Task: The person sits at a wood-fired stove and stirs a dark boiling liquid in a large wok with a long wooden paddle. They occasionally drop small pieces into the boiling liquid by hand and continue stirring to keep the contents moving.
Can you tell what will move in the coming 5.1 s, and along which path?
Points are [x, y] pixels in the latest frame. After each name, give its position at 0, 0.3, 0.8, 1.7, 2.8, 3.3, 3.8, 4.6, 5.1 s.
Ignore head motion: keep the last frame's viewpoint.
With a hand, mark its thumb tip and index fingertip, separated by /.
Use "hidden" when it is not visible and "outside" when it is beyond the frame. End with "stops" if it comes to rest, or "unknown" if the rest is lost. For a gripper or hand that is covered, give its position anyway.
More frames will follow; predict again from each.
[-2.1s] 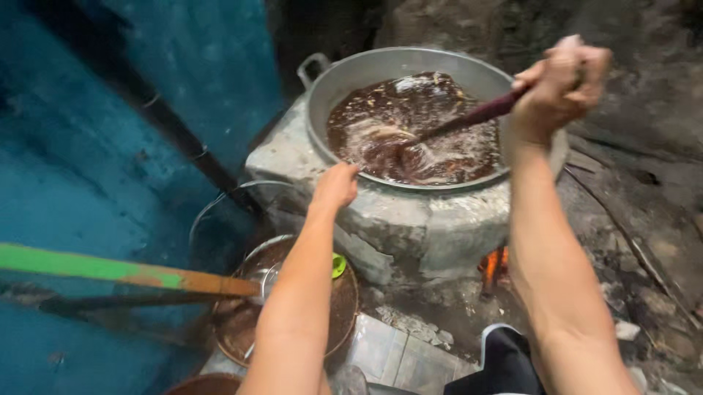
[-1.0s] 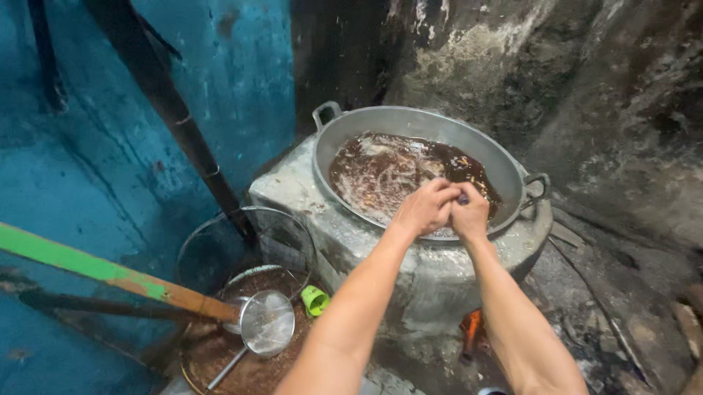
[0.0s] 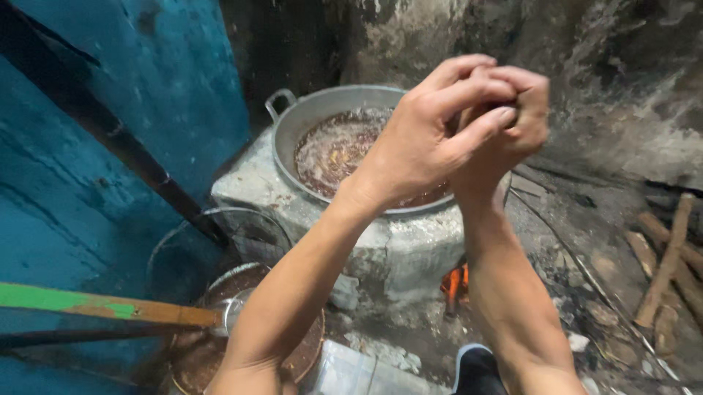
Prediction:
long stirring paddle with maroon handle: [483, 115] [509, 103] [408, 142] [399, 160] [459, 123] [471, 96] [413, 141] [403, 148] [444, 119]
left hand: [507, 121]/[507, 96] [526, 125]/[519, 90] [431, 116]/[429, 101] [402, 200]/[394, 194] [499, 113]/[500, 85] [484, 107]/[479, 73] [420, 148]/[418, 129] [423, 172]/[423, 159] [450, 118]/[449, 101]
right hand: [482, 67]/[494, 79] [512, 63]/[508, 67] [415, 104]/[420, 96] [402, 174]/[415, 165] [489, 77]/[492, 80] [454, 89]/[460, 82] [414, 142]/[410, 124] [420, 162]/[418, 143] [432, 112]/[442, 108]

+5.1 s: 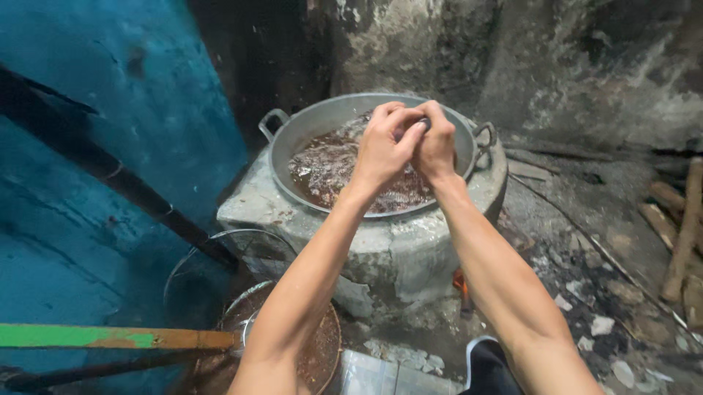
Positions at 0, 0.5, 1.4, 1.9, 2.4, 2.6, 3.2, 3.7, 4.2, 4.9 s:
long stirring paddle with maroon handle: [417, 127] [449, 100] [386, 162] [388, 168] [399, 156] [398, 155] [425, 147] [407, 153] [394, 152] [383, 169]
left hand: [420, 127]/[418, 111] [455, 105]/[453, 80] [395, 140]/[388, 116] [397, 176]/[387, 158] [402, 157]/[400, 149] [402, 136]/[404, 126] [445, 100]/[440, 78] [414, 100]/[405, 91] [400, 129]/[392, 119] [394, 185]/[382, 173]
right hand: [407, 122]/[415, 117] [426, 84]/[446, 89] [385, 141]/[385, 130] [387, 173]/[388, 161] [402, 156]/[395, 148] [399, 143]/[395, 134] [441, 98]/[436, 84] [407, 117]/[409, 101] [396, 132]/[394, 118] [388, 183]/[382, 167]

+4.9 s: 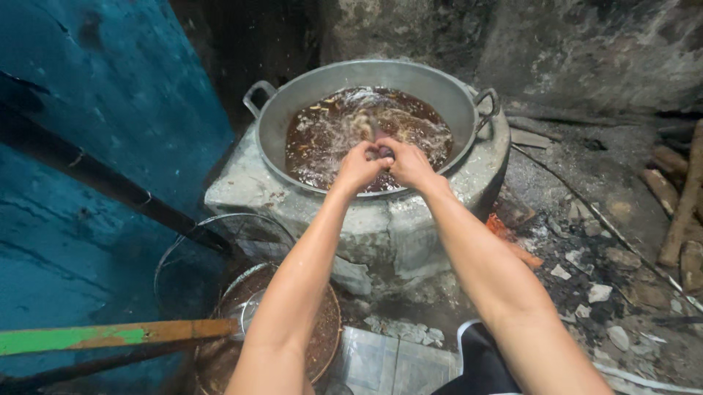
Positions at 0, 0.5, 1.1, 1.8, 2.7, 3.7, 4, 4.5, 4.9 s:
long stirring paddle with maroon handle: [379, 146] [380, 119] [395, 116] [394, 120] [382, 165] [405, 189] [403, 194] [395, 195] [393, 190]
left hand: [391, 163]/[378, 150] [390, 123]/[375, 119] [416, 64]/[396, 67] [408, 92]/[394, 90] [388, 201]/[392, 191] [458, 202]/[454, 197] [462, 194]/[458, 189] [442, 208]/[447, 201] [451, 207]/[453, 191]
right hand: [384, 161]/[378, 144] [385, 131]/[374, 110] [397, 78]/[385, 68] [400, 101]/[394, 90] [393, 190]/[397, 185] [437, 207]/[445, 214] [441, 207]/[449, 213] [451, 212]/[458, 215] [463, 200]/[471, 207]

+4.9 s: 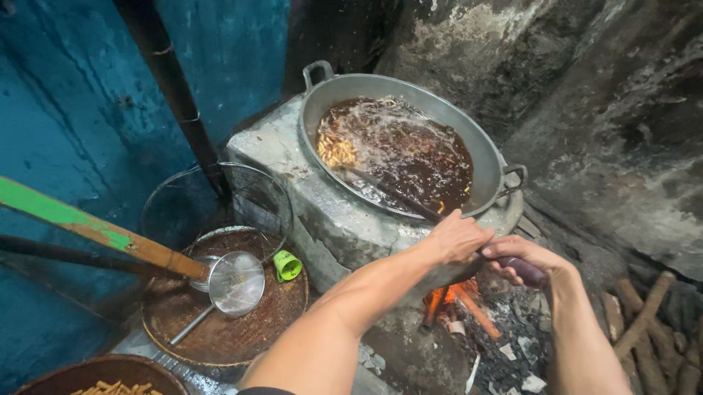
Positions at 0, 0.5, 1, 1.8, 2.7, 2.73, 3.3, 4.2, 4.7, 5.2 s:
long stirring paddle with maroon handle: [426, 214] [454, 196] [594, 156] [461, 155] [417, 159] [417, 158] [426, 173] [471, 156] [533, 164] [578, 196]
left hand: [471, 252]/[479, 239] [497, 222]/[510, 196] [585, 161]/[607, 110] [463, 160]/[463, 155] [415, 188]/[424, 185] [415, 188]/[424, 185] [434, 174]/[434, 167] [476, 178]/[476, 159] [542, 196]/[521, 173] [590, 232]/[599, 188]
right hand: [488, 250]/[492, 259] [541, 191]/[522, 211] outside/[652, 98] [456, 143]/[449, 137] [397, 202]/[394, 191] [398, 201]/[394, 190] [422, 168]/[417, 165] [489, 132]/[475, 131] [580, 119]/[551, 120] outside/[672, 141]

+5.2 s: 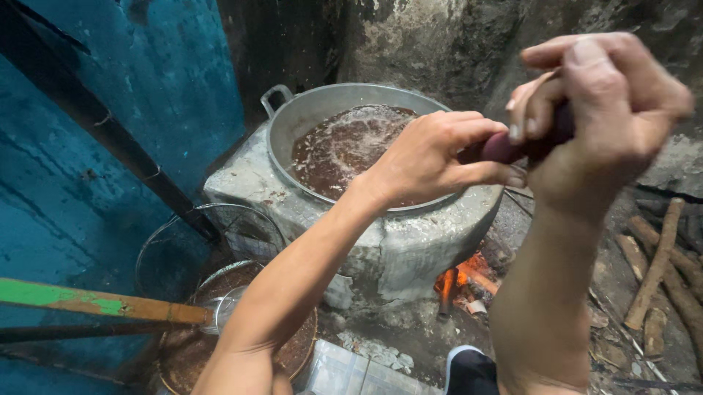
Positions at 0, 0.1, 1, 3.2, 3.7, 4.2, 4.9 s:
long stirring paddle with maroon handle: [483, 150] [496, 157] [418, 134] [457, 148] [408, 153] [394, 158] [379, 163]
left hand: [509, 181]/[509, 137] [520, 192]/[516, 146] [431, 150]/[429, 139] unknown
right hand: [585, 59]/[535, 79] [628, 69]/[571, 94] [426, 89]/[419, 94] [486, 69]/[471, 62] [420, 124]/[409, 119] [409, 165]/[407, 153] [418, 161]/[412, 156]

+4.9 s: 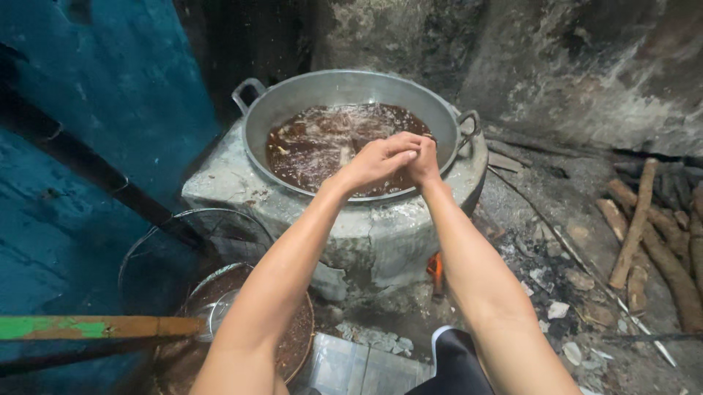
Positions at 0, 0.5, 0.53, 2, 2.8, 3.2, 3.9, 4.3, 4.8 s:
long stirring paddle with maroon handle: [357, 154] hidden hidden hidden [368, 174] [360, 147] [385, 145] [398, 124] [418, 101]
left hand: [411, 157]/[422, 148] [424, 134]/[433, 113] [426, 132]/[435, 111] [454, 148]/[500, 116] [388, 154]/[403, 135] [379, 184]/[394, 168] [392, 156]/[409, 129] [385, 119]/[408, 75] [417, 101]/[439, 51]
right hand: [396, 148]/[391, 143] [405, 124]/[397, 116] [407, 123]/[400, 114] [452, 44]/[439, 60] [375, 139]/[372, 124] [379, 179]/[373, 159] [393, 130]/[382, 121] [400, 95]/[389, 92] [423, 67]/[412, 79]

